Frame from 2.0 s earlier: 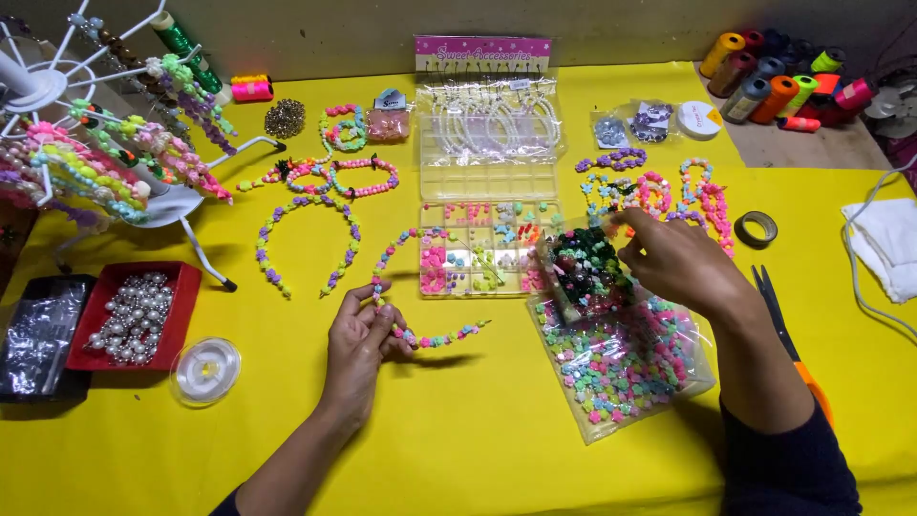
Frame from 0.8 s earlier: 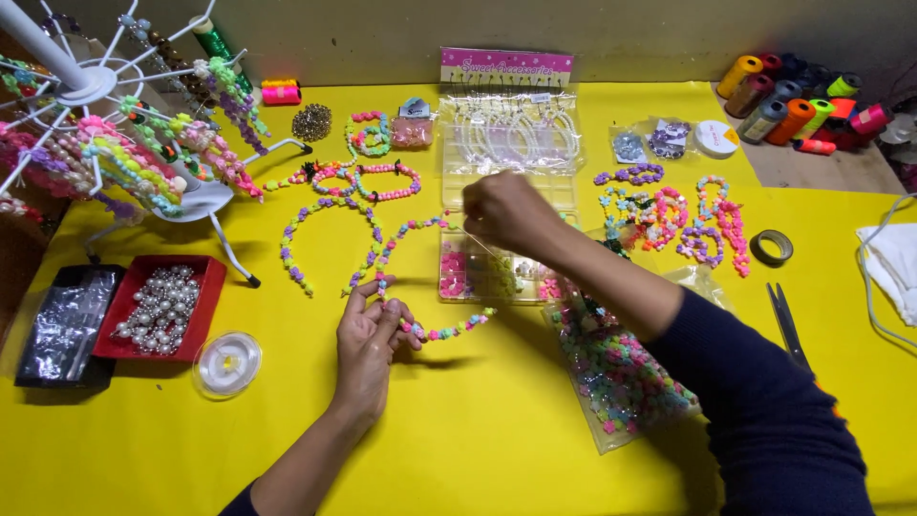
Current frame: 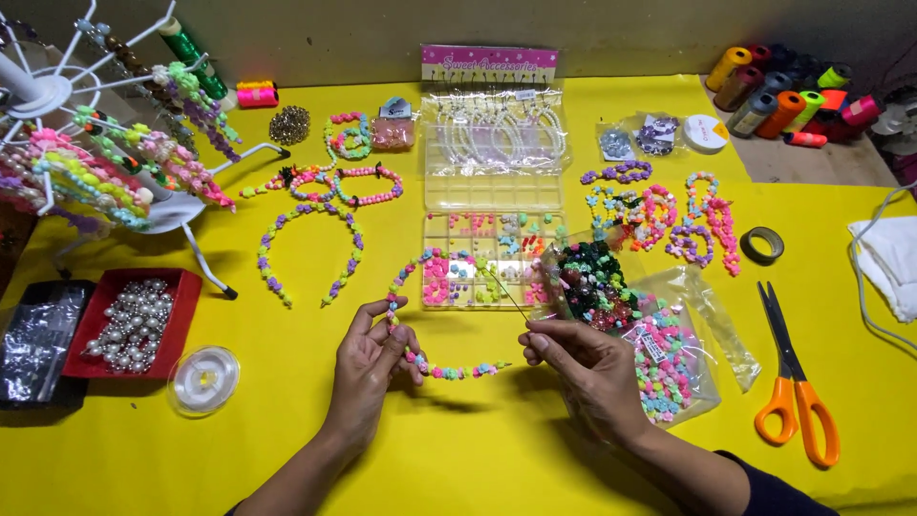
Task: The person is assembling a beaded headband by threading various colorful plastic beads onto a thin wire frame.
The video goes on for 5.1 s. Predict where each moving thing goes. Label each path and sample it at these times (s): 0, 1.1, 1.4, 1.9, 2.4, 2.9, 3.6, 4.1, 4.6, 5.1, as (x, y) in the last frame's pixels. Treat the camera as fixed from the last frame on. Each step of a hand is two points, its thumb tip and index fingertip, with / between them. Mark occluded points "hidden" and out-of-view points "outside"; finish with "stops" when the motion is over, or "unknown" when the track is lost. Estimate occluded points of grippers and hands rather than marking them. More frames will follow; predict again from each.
colorful beaded wire headband: (397, 324) (399, 325) (399, 326) (400, 327) (397, 320) (410, 262) (423, 280) (422, 292) (412, 286) (409, 290)
left hand: (406, 326)/(404, 304) (410, 329)/(409, 307) (409, 329)/(409, 307) (410, 330)/(408, 305) (409, 325)/(408, 298) (418, 273)/(414, 246) (414, 268)/(433, 265) (417, 271)/(433, 264) (408, 260)/(425, 255) (406, 263)/(424, 264)
right hand: (538, 345)/(528, 325) (540, 348)/(539, 331) (541, 347)/(540, 331) (541, 346)/(538, 330) (548, 321)/(543, 308) (527, 229)/(523, 215) (517, 230)/(506, 217) (513, 245)/(500, 235) (581, 192)/(578, 194) (560, 204)/(566, 244)

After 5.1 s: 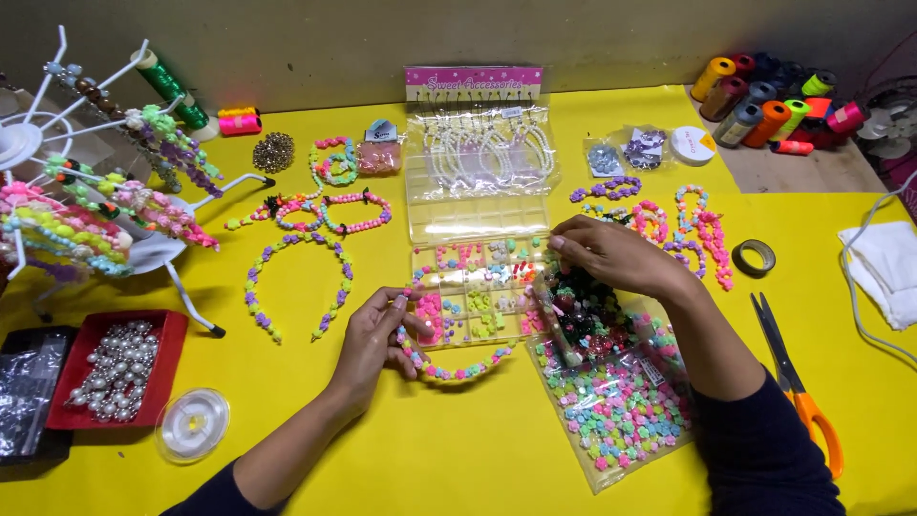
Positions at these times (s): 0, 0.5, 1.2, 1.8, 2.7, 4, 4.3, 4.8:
colorful beaded wire headband: (403, 327) (402, 323) (394, 307) (401, 319) (404, 320) (400, 326) stops
right hand: (552, 236)/(560, 273) (591, 258)/(579, 259) (585, 256)/(581, 237) (607, 250)/(603, 240) (610, 273)/(607, 266) (519, 288)/(506, 286) (452, 302)/(451, 306) (462, 296)/(476, 285)

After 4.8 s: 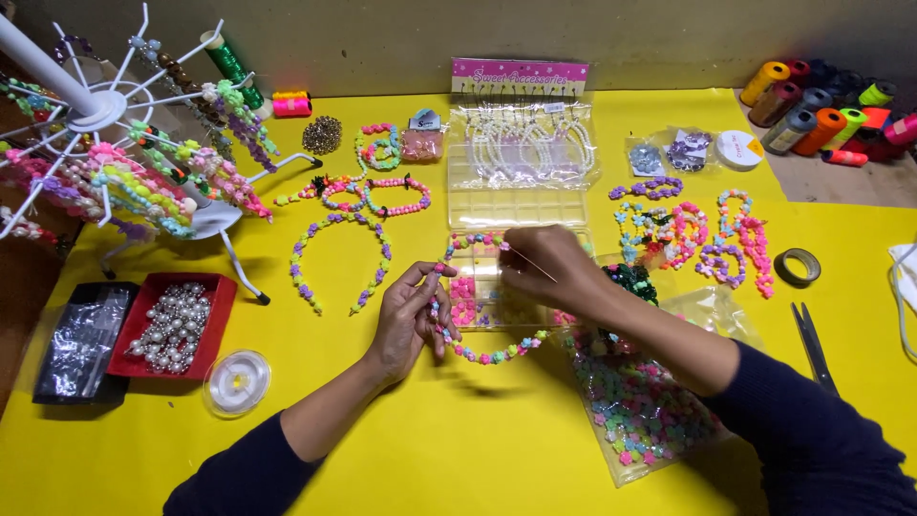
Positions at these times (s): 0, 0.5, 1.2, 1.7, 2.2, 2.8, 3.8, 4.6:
colorful beaded wire headband: (436, 307) (440, 330) (442, 335) (444, 337) (445, 338) (446, 340) (457, 348) (453, 348)
small pale pink bead: (504, 247) (563, 284) (566, 284) (567, 282) (568, 282) (570, 285) (570, 285) hidden
left hand: (432, 276)/(451, 274) (434, 302)/(453, 298) (436, 307)/(455, 302) (437, 307)/(457, 302) (438, 308)/(458, 304) (438, 309)/(457, 304) (452, 318)/(471, 315) (453, 315)/(473, 316)
right hand: (499, 281)/(513, 273) (577, 313)/(570, 292) (573, 321)/(570, 301) (574, 316)/(570, 294) (575, 320)/(572, 299) (575, 319)/(572, 301) (573, 315)/(562, 297) (600, 297)/(588, 289)

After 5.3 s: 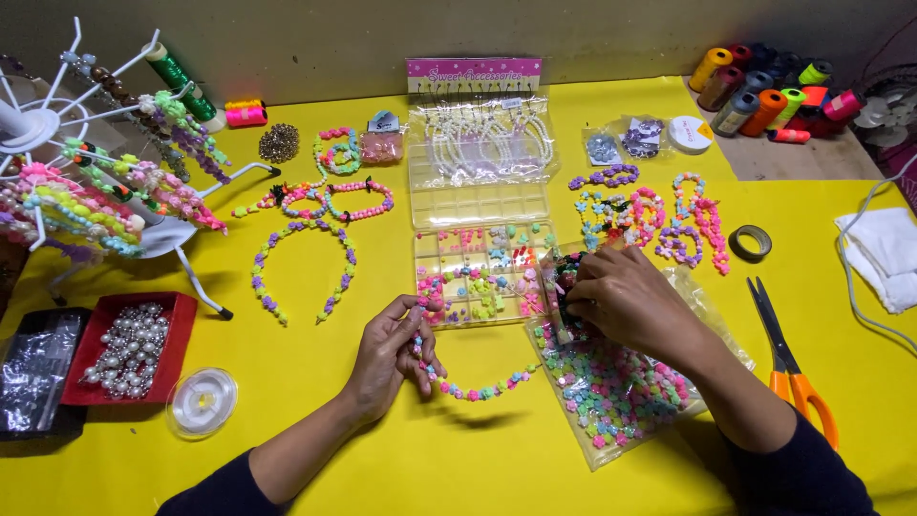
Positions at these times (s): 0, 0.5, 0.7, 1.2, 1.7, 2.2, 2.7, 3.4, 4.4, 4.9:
small bright pink bead: hidden hidden hidden (552, 298) (549, 306) (544, 311) (544, 309) (530, 304) hidden hidden
right hand: (578, 314)/(573, 311) (579, 306)/(573, 303) (577, 288)/(562, 281) (559, 307)/(549, 289) (553, 322)/(543, 299) (550, 327)/(540, 309) (548, 322)/(538, 304) (536, 318)/(534, 305) (550, 291)/(532, 277) (626, 281)/(615, 283)

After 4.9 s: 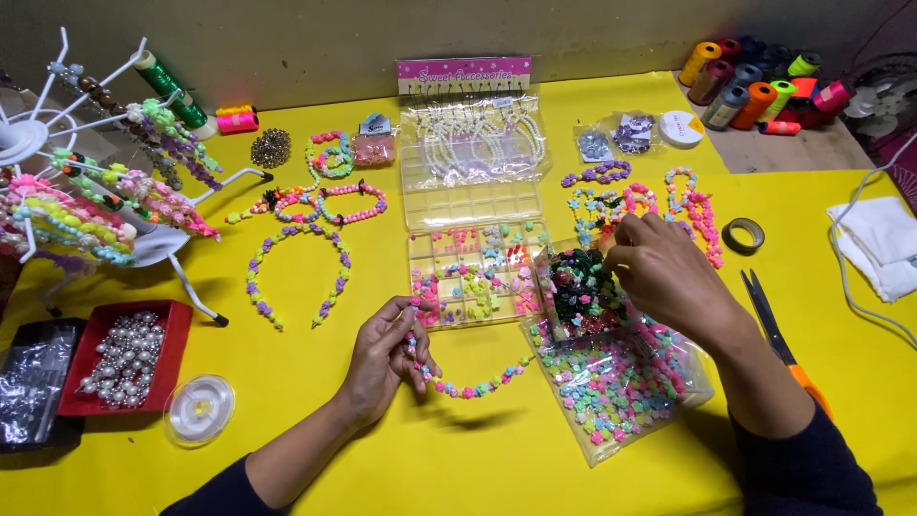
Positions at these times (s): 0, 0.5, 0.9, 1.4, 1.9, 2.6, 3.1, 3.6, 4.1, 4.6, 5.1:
right hand: (619, 277)/(608, 279) (611, 281)/(602, 279) (556, 306)/(544, 294) (544, 320)/(535, 298) (547, 296)/(533, 283) (539, 309)/(535, 287) (537, 312)/(533, 294) (537, 311)/(530, 298) stops

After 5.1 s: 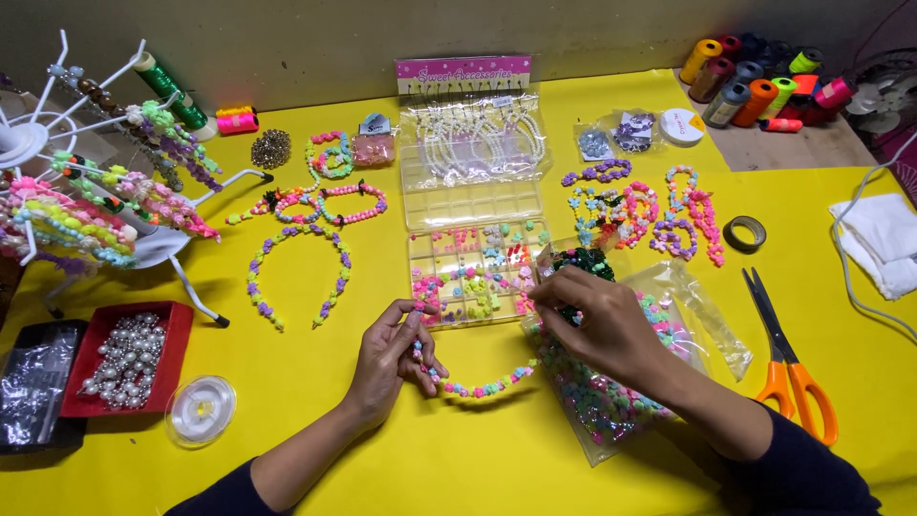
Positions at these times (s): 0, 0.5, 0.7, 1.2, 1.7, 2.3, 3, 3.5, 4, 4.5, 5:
colorful beaded wire headband: (418, 347) (414, 344) (406, 333) (407, 337) (406, 335) (398, 321) (397, 317) (396, 317) (398, 326) stops
small pink bead: hidden hidden hidden hidden hidden hidden hidden hidden (503, 260) (522, 279) (518, 282)
left hand: (418, 320)/(430, 318) (417, 318)/(430, 318) (408, 310)/(419, 306) (410, 311)/(427, 306) (409, 309)/(428, 305) (392, 305)/(411, 298) (390, 306)/(411, 299) stops
right hand: (537, 309)/(530, 301) (568, 266)/(562, 256) (602, 260)/(595, 249) (604, 282)/(578, 275) (587, 281)/(568, 271) (510, 252)/(501, 256) (417, 266)/(430, 272) (417, 267)/(430, 266) (509, 266)/(499, 249) (525, 292)/(523, 263) (522, 293)/(518, 279)

